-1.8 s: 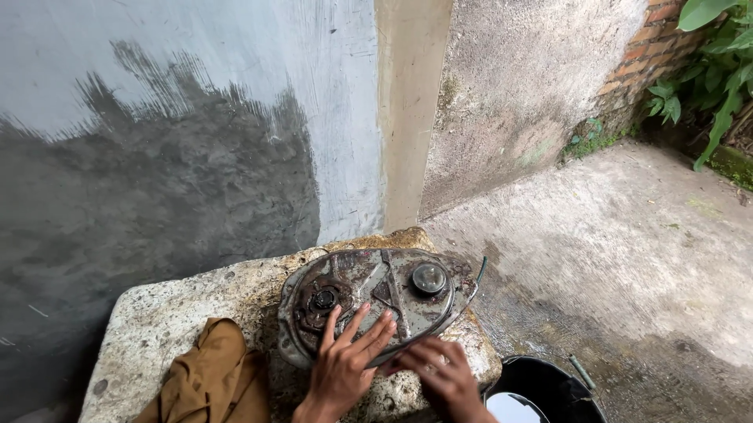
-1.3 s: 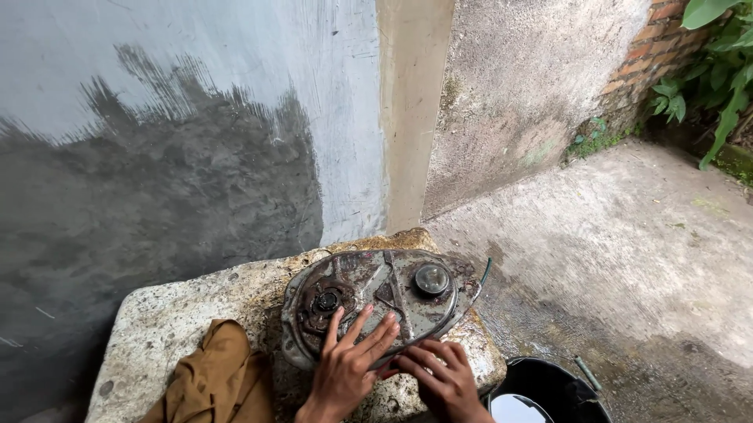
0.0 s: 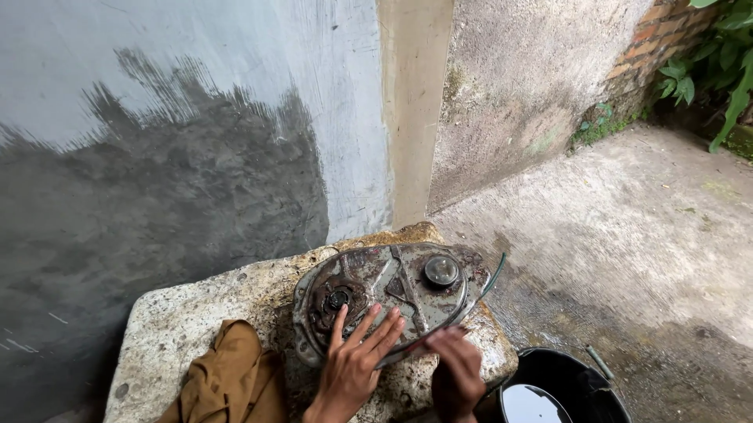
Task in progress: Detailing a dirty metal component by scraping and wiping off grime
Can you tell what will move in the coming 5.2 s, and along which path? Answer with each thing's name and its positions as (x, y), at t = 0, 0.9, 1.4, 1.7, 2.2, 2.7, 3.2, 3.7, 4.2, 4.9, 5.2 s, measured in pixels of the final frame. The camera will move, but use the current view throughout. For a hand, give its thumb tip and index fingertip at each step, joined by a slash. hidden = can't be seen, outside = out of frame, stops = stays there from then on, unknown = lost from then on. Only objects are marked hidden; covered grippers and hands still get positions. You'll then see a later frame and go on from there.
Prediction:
folded dark red sandpaper: (431, 342) (433, 340) (424, 341) (447, 324) (432, 342) (437, 340) (443, 334) (437, 345) (448, 329) (435, 341) (464, 308)
left hand: (368, 351)/(402, 322) (370, 355)/(402, 321) (371, 355)/(403, 322) (368, 352)/(401, 322) (371, 351)/(401, 323) (365, 349)/(394, 318) (409, 357)/(396, 313) stops
right hand: (427, 352)/(426, 346) (437, 365)/(432, 347) (430, 365)/(425, 349) (454, 347)/(448, 334) (423, 358)/(424, 345) (441, 347)/(434, 340) (455, 337)/(442, 331) (445, 349)/(434, 343) (454, 332)/(444, 330) (450, 335)/(439, 331) (474, 312)/(461, 307)

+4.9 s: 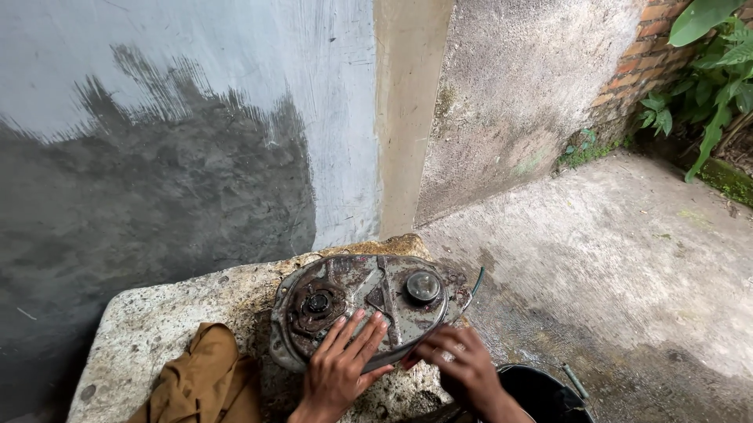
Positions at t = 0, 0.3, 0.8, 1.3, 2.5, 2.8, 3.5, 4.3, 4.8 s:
folded dark red sandpaper: (419, 351) (449, 320) (435, 338) (420, 354) (435, 336) (437, 334) (397, 358) (395, 361) (401, 358)
left hand: (391, 366)/(382, 323) (391, 366)/(383, 324) (390, 366)/(384, 325) (390, 366)/(385, 325) (390, 367)/(385, 326) (388, 367)/(385, 326) (376, 369)/(386, 326) (355, 354)/(385, 324) (356, 359)/(386, 326)
right hand: (434, 346)/(423, 342) (458, 324)/(446, 319) (446, 335)/(434, 331) (423, 355)/(420, 353) (443, 336)/(432, 334) (445, 336)/(433, 335) (415, 364)/(404, 354) (406, 368)/(396, 361) (407, 372)/(398, 363)

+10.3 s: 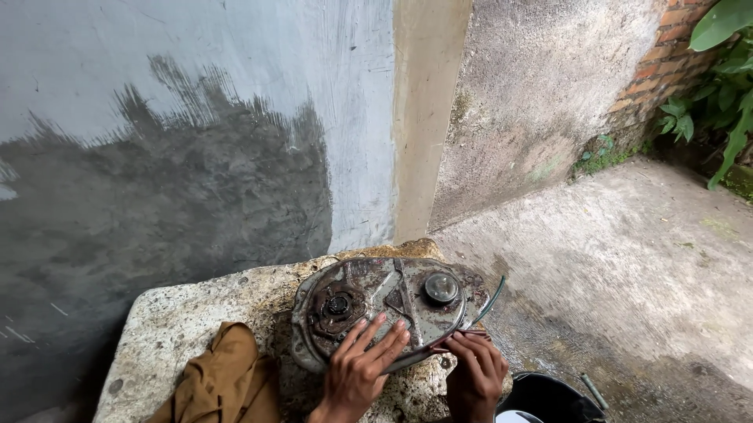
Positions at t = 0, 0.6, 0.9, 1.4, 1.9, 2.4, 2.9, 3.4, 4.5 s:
folded dark red sandpaper: (454, 341) (421, 357) (452, 339) (451, 336) (439, 343) (405, 367) (407, 367) (419, 359) (449, 338)
left hand: (375, 356)/(406, 333) (383, 359)/(409, 335) (378, 356)/(408, 336) (378, 356)/(410, 334) (376, 357)/(409, 336) (392, 355)/(409, 338) (375, 359)/(408, 338) (386, 359)/(408, 338) (378, 361)/(409, 339)
right hand: (447, 349)/(446, 346) (420, 364)/(420, 360) (444, 350)/(444, 347) (444, 349)/(440, 346) (436, 354)/(432, 349) (410, 370)/(408, 368) (408, 375)/(405, 372) (420, 368)/(418, 367) (451, 357)/(440, 348)

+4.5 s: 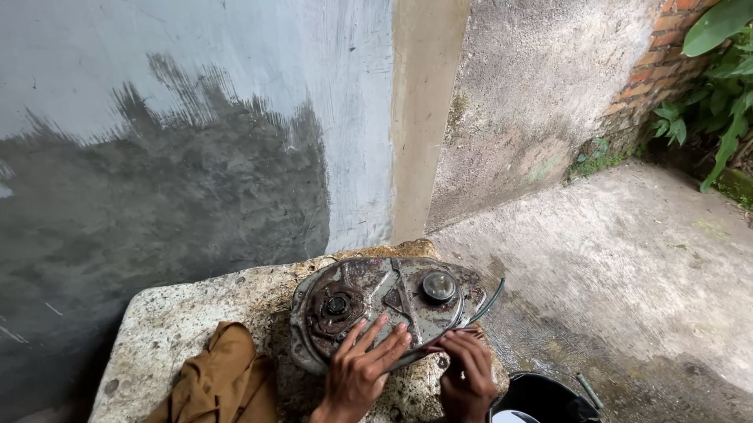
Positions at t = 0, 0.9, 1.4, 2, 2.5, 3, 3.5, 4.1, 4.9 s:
folded dark red sandpaper: (448, 338) (440, 346) (414, 361) (414, 362) (438, 349) (444, 345) (431, 351) (400, 368) (406, 366)
left hand: (377, 361)/(408, 339) (377, 355)/(411, 339) (378, 355)/(411, 339) (387, 361)/(408, 339) (368, 365)/(386, 325) (364, 362)/(394, 330) stops
right hand: (450, 356)/(440, 347) (440, 365)/(434, 354) (415, 365)/(413, 363) (412, 369)/(412, 364) (436, 362)/(429, 356) (437, 357)/(433, 349) (424, 359)/(427, 353) (398, 374)/(397, 368) (405, 370)/(407, 366)

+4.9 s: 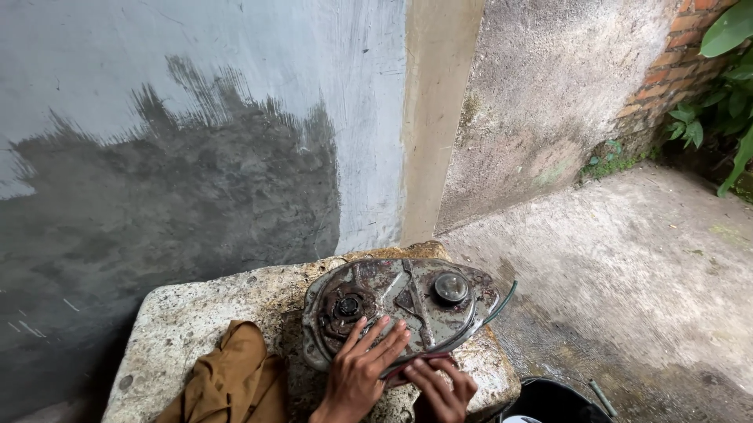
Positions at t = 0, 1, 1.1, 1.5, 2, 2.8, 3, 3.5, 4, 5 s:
folded dark red sandpaper: (415, 367) (421, 362) (454, 346) (438, 353) (469, 339) (441, 353) (466, 331) (462, 338) (454, 345) (480, 306)
left hand: (373, 364)/(406, 334) (373, 365)/(407, 334) (373, 364)/(405, 335) (372, 364)/(405, 334) (372, 364)/(406, 335) (369, 365)/(404, 335) (364, 360)/(402, 334) (407, 371)/(401, 330) stops
right hand: (414, 371)/(416, 367) (422, 370)/(420, 365) (448, 354)/(445, 350) (435, 359)/(435, 357) (459, 346)/(459, 344) (441, 362)/(437, 358) (463, 341)/(458, 336) (451, 356)/(455, 343) (456, 354)/(450, 349) (458, 322)/(464, 324)

